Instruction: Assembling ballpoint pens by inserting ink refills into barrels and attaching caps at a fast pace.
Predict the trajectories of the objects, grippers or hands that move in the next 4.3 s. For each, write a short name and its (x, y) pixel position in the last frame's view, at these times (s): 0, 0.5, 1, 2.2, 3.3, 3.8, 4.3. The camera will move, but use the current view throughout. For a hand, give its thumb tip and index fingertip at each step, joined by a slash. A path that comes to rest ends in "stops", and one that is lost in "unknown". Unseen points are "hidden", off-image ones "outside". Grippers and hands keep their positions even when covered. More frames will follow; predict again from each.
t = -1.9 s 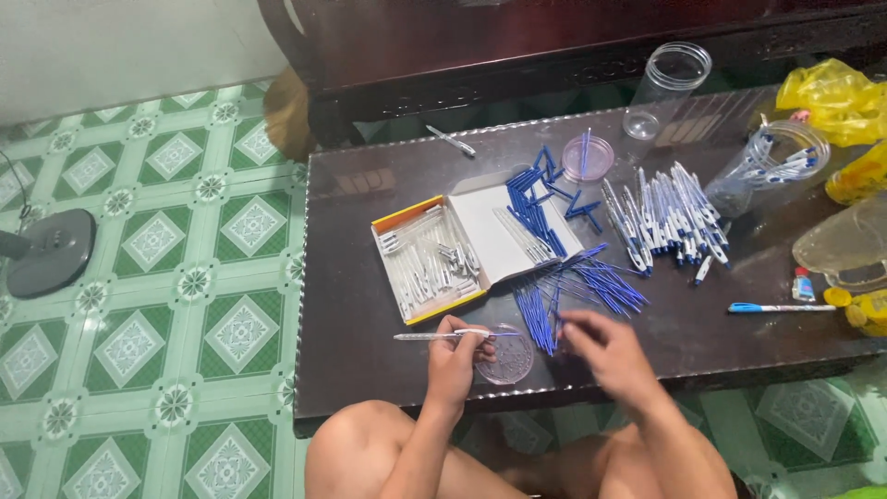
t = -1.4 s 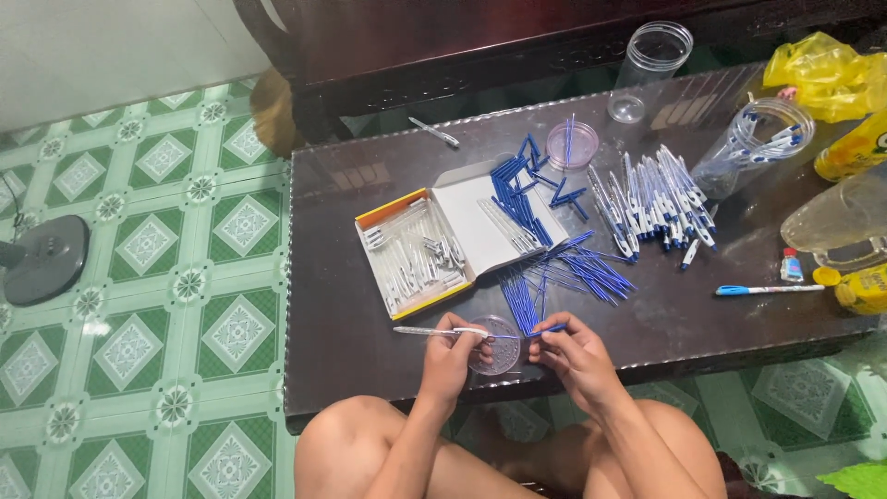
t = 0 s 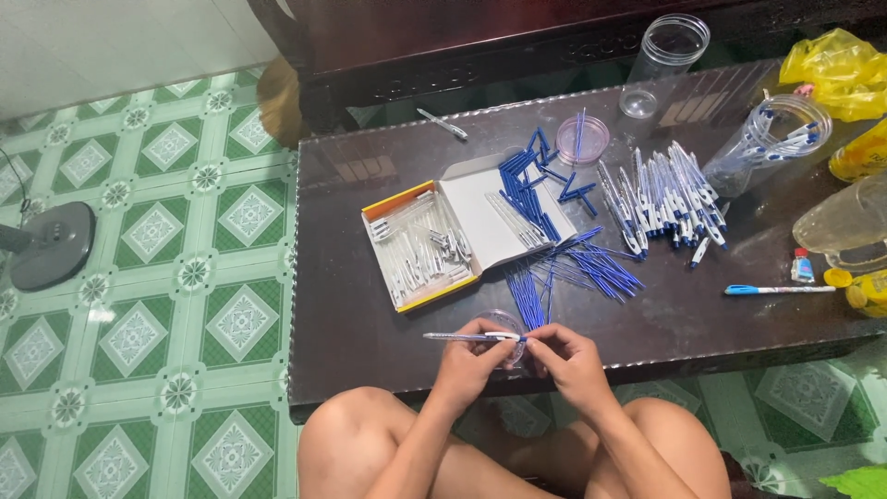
clear pen barrel with white clip: (471, 337) (474, 332) (474, 330) (704, 217) hidden hidden hidden
thin blue ink refill: hidden hidden hidden hidden (565, 322) (534, 342) (519, 340)
left hand: (515, 341)/(509, 340) (514, 338)/(510, 337) (516, 339)/(510, 339) outside (492, 351)/(497, 346) (483, 328)/(487, 318) (490, 316)/(493, 316)
right hand: (529, 341)/(523, 343) (524, 343)/(520, 349) (525, 342)/(519, 347) (707, 236)/(709, 225) (576, 342)/(581, 331) (541, 348)/(534, 338) (533, 353)/(525, 352)

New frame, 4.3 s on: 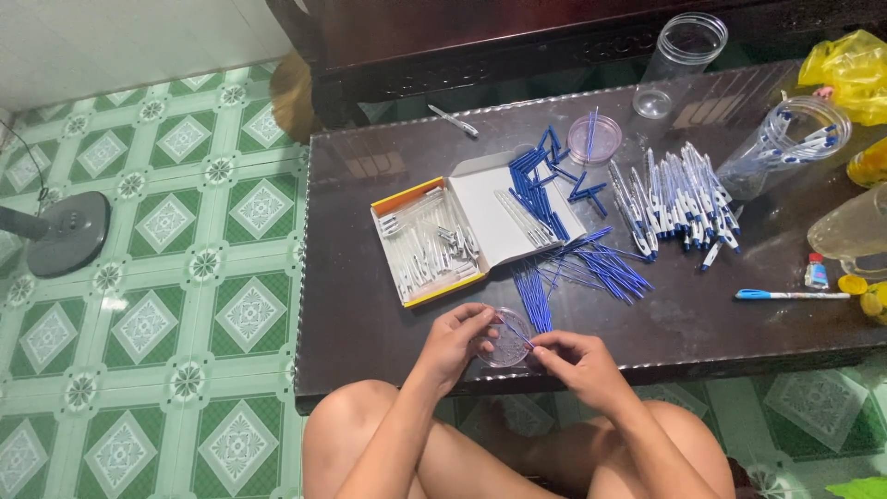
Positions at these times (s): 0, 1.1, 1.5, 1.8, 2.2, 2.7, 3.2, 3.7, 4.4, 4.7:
thin blue ink refill: (521, 338) (553, 342) (563, 339) (566, 336) (557, 347) (547, 351) hidden hidden hidden hidden
clear pen barrel with white clip: hidden hidden hidden (451, 279) (483, 320) (492, 326) (519, 323) (507, 338) (437, 302) (432, 300)
left hand: (492, 313)/(496, 313) (506, 314)/(501, 307) (447, 276)/(449, 277) (459, 284)/(461, 276) (489, 337)/(500, 322) (498, 343)/(513, 332) (512, 331)/(491, 333) (524, 343)/(525, 342) (450, 300)/(453, 299) (446, 295)/(448, 300)
right hand: (535, 352)/(527, 350) (540, 336)/(531, 330) (550, 330)/(540, 328) (552, 329)/(543, 325) (541, 342)/(536, 342) (536, 348)/(538, 348) (546, 338)/(548, 346) (540, 353)/(548, 348) (541, 214)/(539, 218) (546, 213)/(550, 206)

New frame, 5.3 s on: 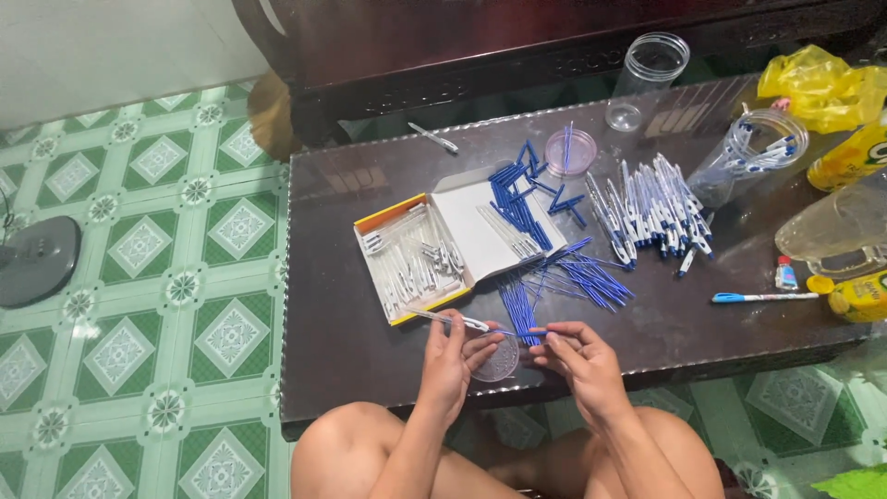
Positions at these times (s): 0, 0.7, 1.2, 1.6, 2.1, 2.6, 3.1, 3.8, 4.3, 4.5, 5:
clear pen barrel with white clip: (450, 319) (453, 320) (467, 324) (478, 328) (478, 327) (480, 329) (622, 284) hidden hidden hidden hidden
short blue pen cap tube: (532, 334) (521, 334) (516, 342) hidden hidden hidden hidden hidden hidden hidden hidden
left hand: (459, 317)/(461, 319) (461, 317)/(462, 321) (481, 325)/(484, 326) (496, 332)/(499, 329) (489, 327)/(503, 330) (494, 329)/(504, 335) (486, 326)/(488, 319) (483, 358)/(480, 345) (491, 350)/(488, 347) stops
right hand: (550, 337)/(549, 332) (539, 343)/(535, 335) (528, 347)/(522, 350) (526, 349)/(521, 349) (524, 352)/(523, 348) (525, 349)/(525, 350) (623, 282)/(634, 282) (531, 328)/(540, 328) (549, 333)/(555, 338) (555, 344)/(559, 339) (562, 341)/(556, 329)

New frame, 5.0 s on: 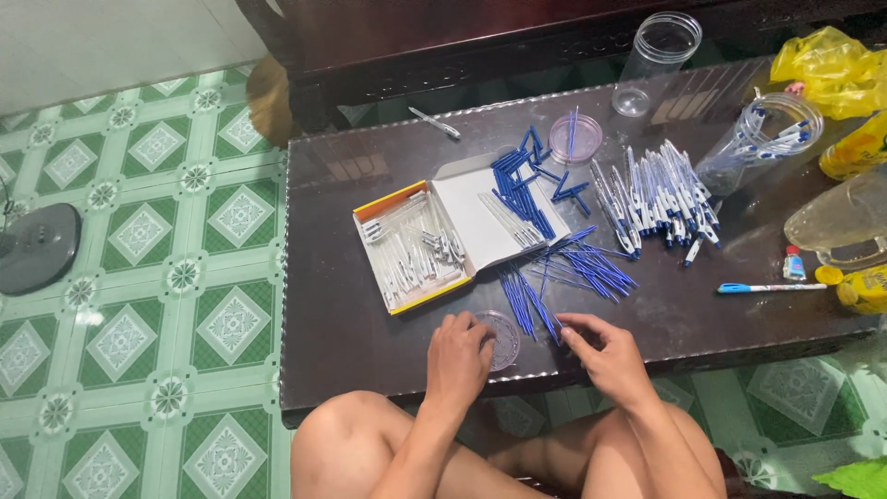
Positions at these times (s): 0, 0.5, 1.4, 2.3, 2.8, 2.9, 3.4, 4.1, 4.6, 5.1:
thin blue ink refill: (549, 322) (548, 322) (529, 330) (527, 343) (527, 345) (516, 342) (509, 330) (503, 331) (505, 337) (546, 336)
left hand: (491, 343)/(490, 340) (489, 337)/(484, 337) (484, 340)/(487, 323) (502, 340)/(503, 335) (488, 330)/(488, 324) (479, 325)/(483, 322) (471, 324)/(479, 319) (477, 325)/(470, 323) (497, 340)/(488, 327) (412, 274)/(393, 258)
right hand: (565, 333)/(559, 321) (560, 331)/(553, 322) (555, 336)/(547, 330) (512, 346)/(506, 339) (508, 349)/(504, 345) (503, 347)/(501, 339) (528, 334)/(521, 337) (526, 338)/(521, 340) (515, 345)/(507, 338) (531, 334)/(524, 329)

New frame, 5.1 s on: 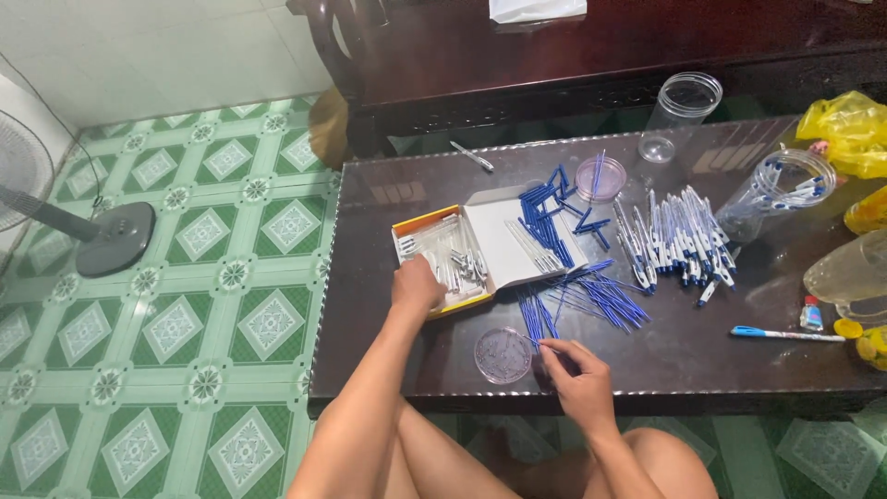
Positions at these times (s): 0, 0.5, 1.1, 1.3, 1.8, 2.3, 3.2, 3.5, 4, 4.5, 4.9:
thin blue ink refill: (557, 355) (542, 361) (525, 362) hidden hidden hidden hidden hidden hidden hidden hidden
clear pen barrel with white clip: hidden (461, 327) (478, 350) (480, 349) (429, 330) (432, 332) (439, 330) (458, 333) (460, 333) (473, 339) (479, 342)
short blue pen cap tube: hidden hidden hidden hidden hidden hidden (570, 278) (543, 353) (527, 353) stops
left hand: (439, 288)/(423, 272) (480, 338)/(473, 338) (511, 355)/(492, 353) (519, 361)/(495, 356) (467, 324)/(449, 327) (467, 324)/(451, 329) (473, 326)/(455, 329) (493, 335)/(471, 338) (494, 339)/(472, 339) (508, 348)/(488, 348) (512, 352)/(494, 350)
right hand: (543, 351)/(537, 347) (529, 362)/(523, 357) (529, 368)/(525, 358) (528, 372)/(525, 373) (570, 324)/(568, 322) (558, 242)/(565, 249) (567, 278)/(567, 273) (552, 361)/(544, 357) (546, 360)/(535, 357) (531, 363)/(524, 356) (530, 364)/(526, 365)

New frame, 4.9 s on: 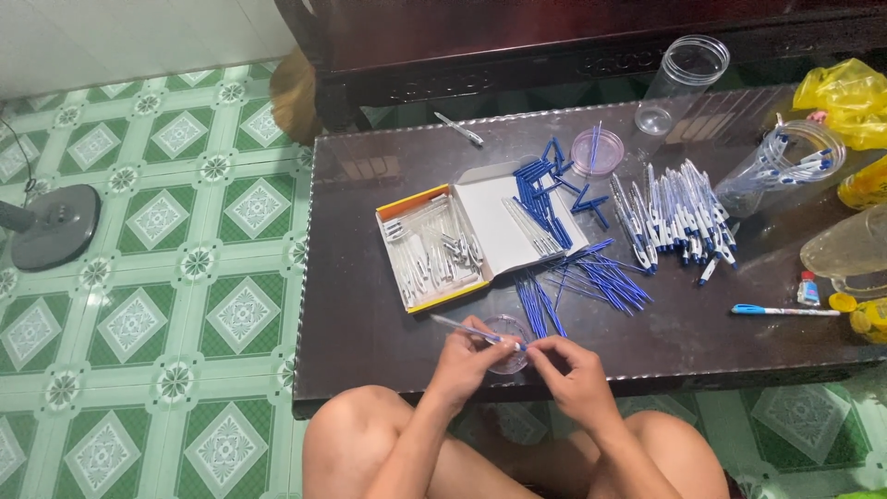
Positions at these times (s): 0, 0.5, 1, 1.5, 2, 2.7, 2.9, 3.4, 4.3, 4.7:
clear pen barrel with white clip: (475, 331) (481, 330) (481, 326) (484, 324) (480, 322) (481, 326) (505, 333) (709, 225) hidden hidden
left hand: (511, 341)/(492, 340) (517, 344)/(498, 336) (512, 340)/(497, 331) (518, 342)/(503, 332) (513, 338)/(497, 329) (513, 338)/(500, 333) (516, 341)/(509, 336) (493, 322)/(493, 324) (500, 341)/(496, 338) (489, 332)/(488, 328)
right hand: (531, 353)/(526, 354) (526, 350)/(521, 362) (524, 351)/(521, 362) (521, 354)/(518, 360) (524, 351)/(518, 369) (517, 357)/(518, 349) (524, 352)/(526, 347) (717, 232)/(725, 236) (586, 344)/(580, 343) (579, 343)/(574, 345)

